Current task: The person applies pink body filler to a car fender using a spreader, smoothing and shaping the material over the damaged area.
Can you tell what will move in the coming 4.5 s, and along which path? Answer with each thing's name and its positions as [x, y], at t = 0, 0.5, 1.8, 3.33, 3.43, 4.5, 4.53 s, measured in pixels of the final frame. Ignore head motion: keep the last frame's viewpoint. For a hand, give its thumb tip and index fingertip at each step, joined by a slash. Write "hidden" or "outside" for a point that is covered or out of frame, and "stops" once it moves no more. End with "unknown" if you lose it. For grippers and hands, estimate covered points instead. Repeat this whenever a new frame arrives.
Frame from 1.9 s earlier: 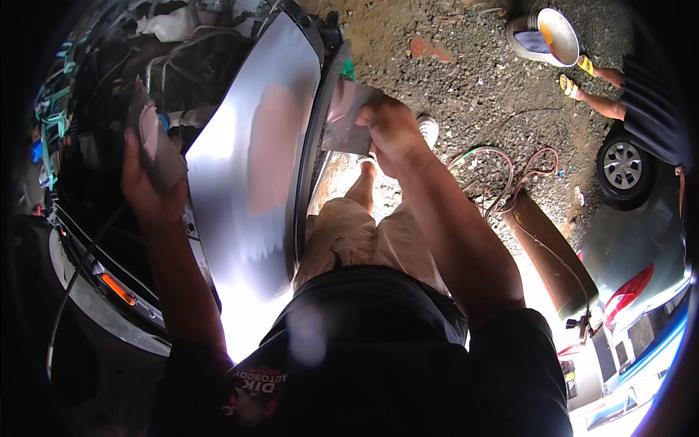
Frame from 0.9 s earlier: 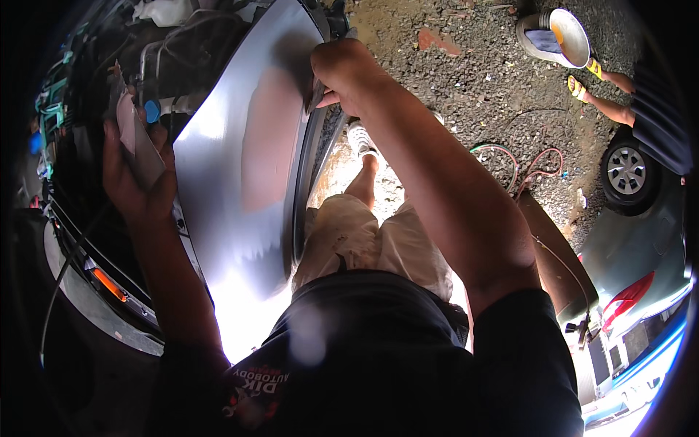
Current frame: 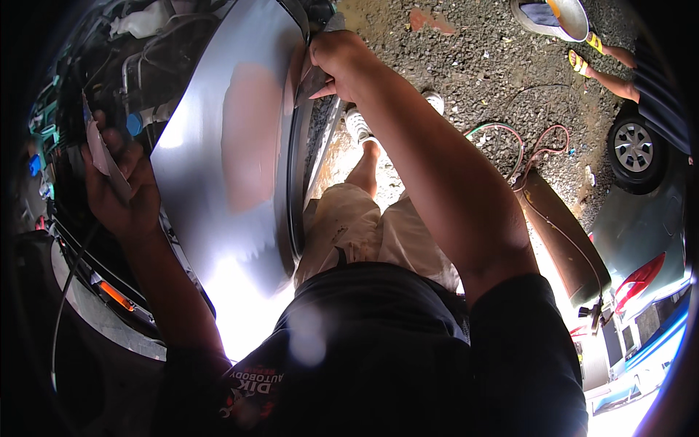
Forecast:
metal plate with pink filler blob: [104, 153] [114, 148] [245, 186] [127, 158] [130, 156] [156, 177] [156, 179]
flat metal filler spreader: [310, 79] [300, 65] [391, 183] [323, 61] [323, 61] [306, 90] [306, 91]
left hand: [86, 158]/[104, 110] [90, 155]/[108, 107] [184, 182]/[219, 118] [85, 188]/[97, 140] [86, 184]/[99, 137] [88, 182]/[99, 125] [87, 183]/[98, 127]
right hand: [312, 47]/[305, 55] [300, 36]/[293, 38] [407, 198]/[378, 160] [318, 46]/[311, 47] [321, 44]/[312, 45] [302, 75]/[292, 68] [302, 78]/[292, 69]

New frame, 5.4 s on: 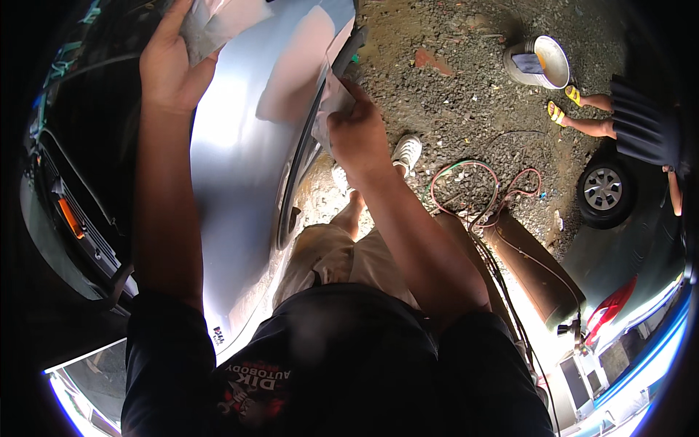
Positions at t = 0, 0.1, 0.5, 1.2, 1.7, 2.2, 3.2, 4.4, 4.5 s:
metal plate with pink filler blob: [222, 20] [215, 19] [226, 59] [119, 122] [165, 151] [162, 145] [183, 139] [166, 185] [165, 191]
flat metal filler spreader: [331, 107] [349, 112] [284, 104] [384, 34] [360, 23] [346, 45] [341, 187] [369, 22] [362, 23]
left hand: outside [178, 3]/outside [189, 59]/[245, 40] [94, 115]/[126, 66] [118, 136]/[153, 105] [115, 133]/[151, 103] [138, 132]/[177, 102] [124, 177]/[161, 157] [124, 183]/[157, 160]
right hand: [337, 109]/[336, 81] [355, 136]/[353, 93] [295, 175]/[255, 109] [387, 54]/[388, 27] [358, 34]/[358, 8] [344, 58]/[350, 28] [352, 214]/[336, 157] [370, 37]/[370, 16] [364, 39]/[363, 18]

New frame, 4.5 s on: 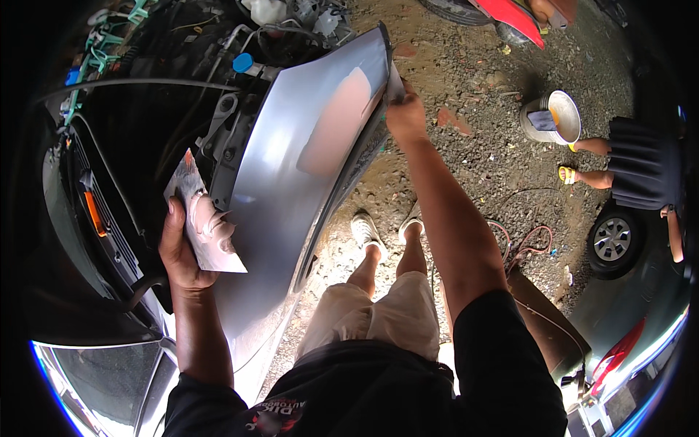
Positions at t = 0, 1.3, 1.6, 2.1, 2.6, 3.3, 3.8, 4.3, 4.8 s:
metal plate with pink filler blob: [205, 219] [203, 218] [198, 214] [214, 208] [266, 178] [328, 161] [388, 175] [396, 220] [326, 255]
flat metal filler spreader: [394, 84] [372, 121] [358, 143] [370, 207] [309, 285] [374, 194] [446, 237] [465, 220] [408, 93]
left hand: [166, 201]/[202, 189] [156, 203]/[204, 186] [155, 203]/[197, 185] [180, 190]/[214, 175] [228, 162]/[279, 145] [318, 152]/[339, 141] [377, 143]/[391, 135] [381, 188]/[408, 174] [307, 231]/[332, 211]
right hand: [396, 101]/[396, 79] [368, 141]/[370, 106] [357, 163]/[360, 123] [376, 245]/[375, 190] [317, 326]/[292, 311] [389, 239]/[363, 198] [461, 265]/[445, 226] [467, 245]/[459, 210] [416, 112]/[410, 87]

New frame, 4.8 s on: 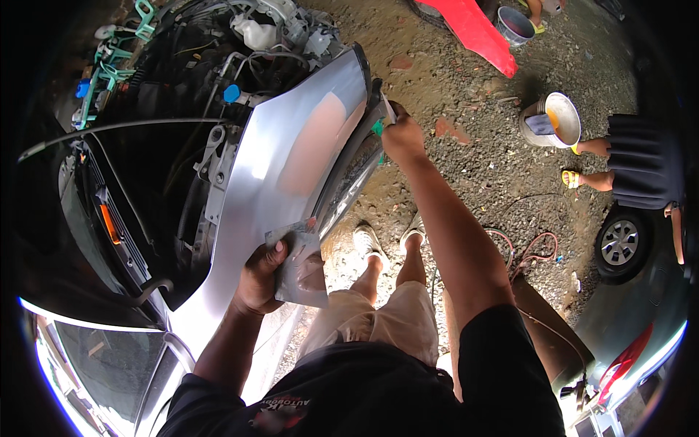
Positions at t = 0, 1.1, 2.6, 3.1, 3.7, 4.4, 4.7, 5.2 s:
metal plate with pink filler blob: [299, 264] [271, 266] [357, 208] [349, 217] [219, 117] [234, 119] [237, 119] [242, 119]
flat metal filler spreader: [388, 109] [309, 265] [375, 243] [405, 232] [378, 214] [349, 163] [344, 165] [338, 166]
left hand: [279, 244]/[309, 226] [248, 249]/[274, 242] [345, 203]/[367, 186] [337, 194]/[357, 182] [192, 95]/[219, 85] [203, 102]/[229, 94] [207, 100]/[231, 92] [212, 99]/[236, 89]
right hand: [396, 128]/[391, 103] [326, 280]/[301, 252] [389, 278]/[362, 254] [408, 264]/[387, 234] [395, 229]/[388, 213] [357, 153]/[348, 148] [346, 147]/[339, 149] [341, 144]/[336, 149]

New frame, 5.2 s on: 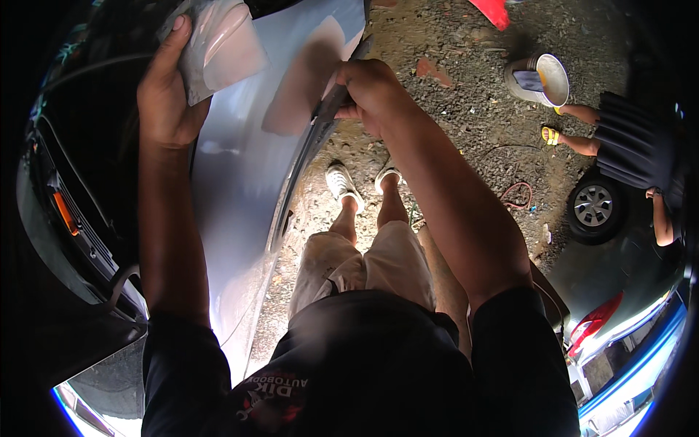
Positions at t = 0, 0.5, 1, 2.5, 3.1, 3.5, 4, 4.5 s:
metal plate with pink filler blob: [216, 46] [205, 45] [190, 49] [182, 58] [197, 55] [185, 56] [191, 56] [266, 71]
flat metal filler spreader: [330, 101] [361, 103] [339, 85] [347, 64] [370, 49] [355, 60] [353, 45] [385, 112]
left hand: [177, 22]/[209, 11] [166, 26]/[195, 16] [155, 30]/[184, 20] [143, 45]/[175, 34] [159, 43]/[189, 33] [145, 46]/[179, 32] [153, 43]/[187, 31] [233, 78]/[275, 68]
right hand: [335, 76]/[327, 81] [374, 84]/[362, 84] [350, 57]/[338, 60] [357, 44]/[349, 43] [379, 25]/[369, 27] [366, 39]/[359, 39] [355, 17]/[341, 23] [378, 198]/[364, 128]

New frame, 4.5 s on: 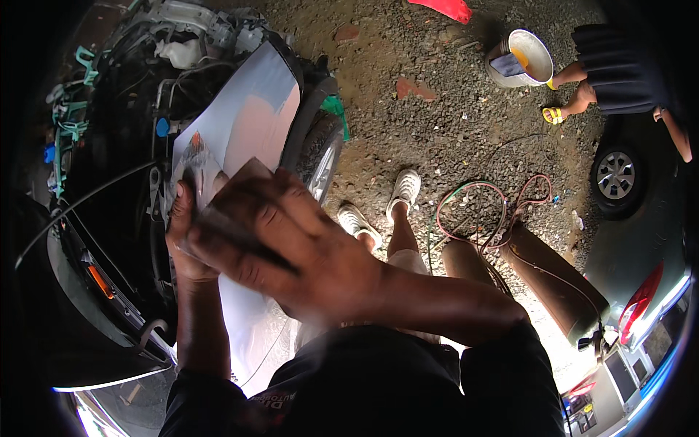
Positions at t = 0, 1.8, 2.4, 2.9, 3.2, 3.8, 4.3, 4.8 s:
metal plate with pink filler blob: [200, 173] [151, 235] [145, 234] [148, 230] [172, 237] [180, 249] [204, 230] [202, 239]
flat metal filler spreader: [235, 208] [279, 123] [260, 168] [255, 218] [254, 267] [280, 241] [252, 296] [301, 232]
left hand: [176, 188]/[209, 166] [129, 231]/[144, 197] [125, 228]/[141, 195] [129, 228]/[144, 196] [143, 234]/[166, 208] [149, 241]/[177, 212] [177, 222]/[191, 182] [170, 227]/[195, 200]
right hand: [256, 269]/[205, 234] [285, 147]/[288, 107] [276, 196]/[273, 149] [276, 237]/[264, 198] [277, 290]/[254, 272] [287, 267]/[272, 246] [267, 324]/[245, 318] [308, 253]/[289, 234]

